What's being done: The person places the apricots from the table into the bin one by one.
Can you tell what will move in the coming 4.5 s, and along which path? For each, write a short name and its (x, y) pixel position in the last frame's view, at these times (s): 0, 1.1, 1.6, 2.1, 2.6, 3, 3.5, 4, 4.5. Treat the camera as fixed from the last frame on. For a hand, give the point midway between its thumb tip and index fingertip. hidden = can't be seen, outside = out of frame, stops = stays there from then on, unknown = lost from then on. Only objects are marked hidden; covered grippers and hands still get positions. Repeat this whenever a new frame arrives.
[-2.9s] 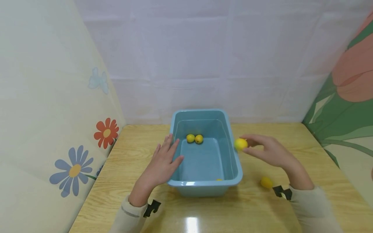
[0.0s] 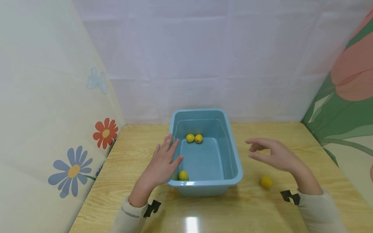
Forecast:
yellow apricot: (266, 182) (266, 182) (266, 182) (266, 182) (266, 182) (266, 182) (267, 180) (266, 173) (264, 168)
right hand: (241, 149) (256, 163) (260, 170) (261, 175) (261, 179) (260, 181) (260, 181) (260, 174) (257, 168)

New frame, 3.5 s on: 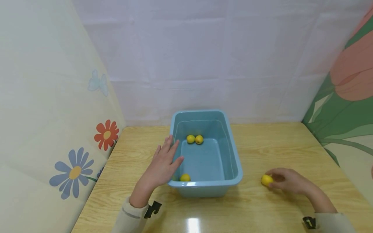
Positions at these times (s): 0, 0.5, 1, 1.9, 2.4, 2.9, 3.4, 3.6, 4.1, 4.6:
yellow apricot: (267, 181) (267, 174) (264, 168) (258, 157) (256, 153) (251, 149) (243, 145) (239, 144) (231, 143) (225, 145)
right hand: (261, 181) (260, 174) (257, 168) (252, 159) (249, 154) (244, 149) (236, 146) (233, 145) (225, 146) (219, 146)

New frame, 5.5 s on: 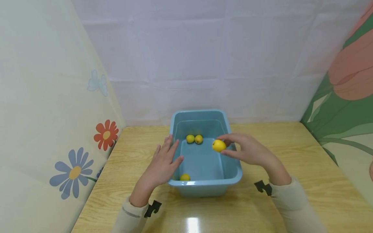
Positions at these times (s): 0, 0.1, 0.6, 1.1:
yellow apricot: (219, 146) (218, 146) (208, 167) (208, 167)

